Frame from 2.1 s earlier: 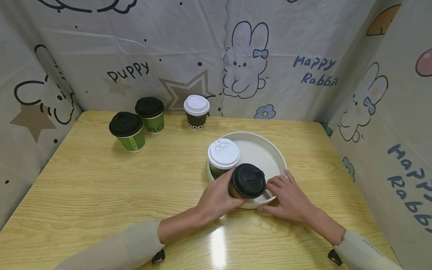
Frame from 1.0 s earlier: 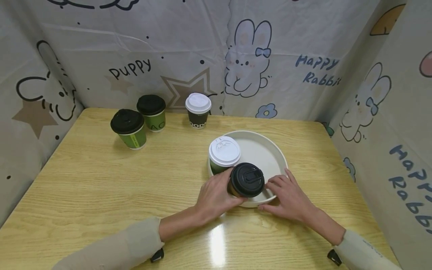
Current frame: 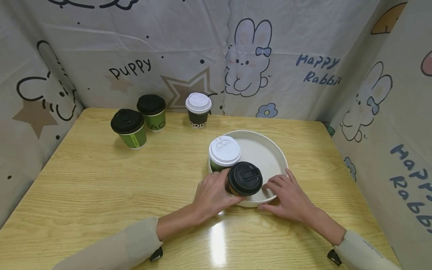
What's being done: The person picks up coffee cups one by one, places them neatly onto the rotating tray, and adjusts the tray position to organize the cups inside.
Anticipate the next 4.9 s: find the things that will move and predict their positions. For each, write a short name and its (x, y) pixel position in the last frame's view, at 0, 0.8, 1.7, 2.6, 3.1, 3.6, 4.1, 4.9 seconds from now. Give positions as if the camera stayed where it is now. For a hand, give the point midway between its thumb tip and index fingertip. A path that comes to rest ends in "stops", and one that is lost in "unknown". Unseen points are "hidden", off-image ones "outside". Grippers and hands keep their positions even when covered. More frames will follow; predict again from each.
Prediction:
left hand: (234, 182) (232, 184) (219, 181) (249, 185) (249, 185) (247, 185) stops

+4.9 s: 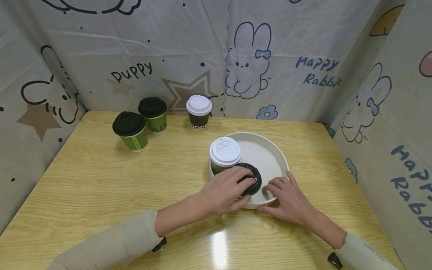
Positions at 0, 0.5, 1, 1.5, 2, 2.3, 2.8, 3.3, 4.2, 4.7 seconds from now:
brown paper cup with black lid: (243, 181) (241, 180) (237, 178) (234, 175) (233, 174) (232, 174) (231, 173) (229, 170) (228, 167) (227, 165)
green paper cup with white lid: (225, 157) (225, 155) (225, 151) (226, 148) (226, 146) (226, 146) (226, 145) (228, 143) (230, 140) (231, 139)
left hand: (246, 186) (243, 185) (236, 183) (232, 181) (229, 178) (229, 178) (228, 177) (225, 176) (223, 173) (221, 171)
right hand: (255, 198) (253, 199) (249, 201) (246, 201) (255, 199) (258, 197) (257, 198) (254, 199) (251, 200) (249, 200)

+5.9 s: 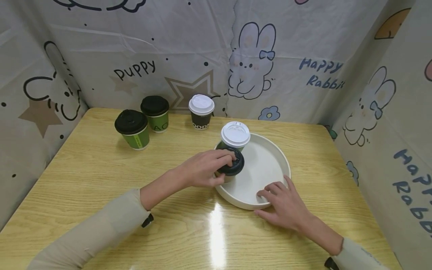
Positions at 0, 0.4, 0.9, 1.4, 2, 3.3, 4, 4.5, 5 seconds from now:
green paper cup with black lid: (134, 130) (134, 130) (134, 130) (134, 130) (134, 130) (134, 130) (133, 130) (141, 129) (162, 132)
left hand: (222, 170) (222, 170) (222, 170) (223, 164) (175, 127) (123, 127) (130, 128) (137, 128) (157, 132)
right hand: (251, 201) (256, 200) (260, 198) (260, 197) (259, 198) (258, 198) stops

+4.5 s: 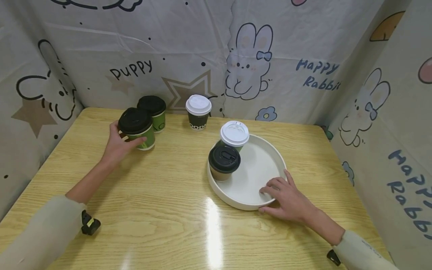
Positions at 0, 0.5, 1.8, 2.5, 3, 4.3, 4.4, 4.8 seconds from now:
green paper cup with black lid: (138, 129) (159, 132) (210, 160) (239, 175) (249, 181) stops
left hand: (134, 128) (154, 132) (201, 159) (228, 174) (238, 179) stops

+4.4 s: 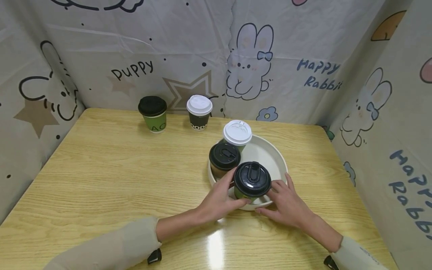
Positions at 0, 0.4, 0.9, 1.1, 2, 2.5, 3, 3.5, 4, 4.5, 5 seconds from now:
left hand: (243, 181) (241, 182) (238, 182) (237, 182) (232, 184) (224, 183) (245, 186) (251, 187) unknown

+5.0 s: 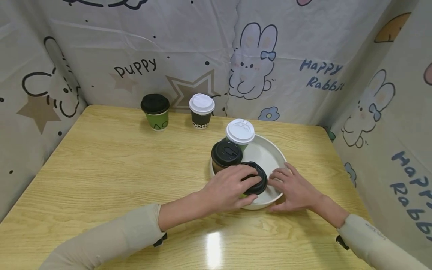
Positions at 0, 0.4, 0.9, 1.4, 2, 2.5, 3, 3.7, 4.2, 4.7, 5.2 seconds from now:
brown paper cup with black lid: (227, 158) (227, 158) (227, 158) (228, 154) (230, 146) (234, 142) stops
green paper cup with black lid: (248, 181) (248, 181) (248, 182) (243, 179) (235, 173) (230, 167) stops
green paper cup with white lid: (240, 136) (240, 136) (240, 136) (244, 136) (253, 135) (259, 137) stops
right hand: (261, 194) (264, 190) (264, 189) (262, 192) (254, 196) (249, 199) (247, 199) (256, 197) (261, 196) stops

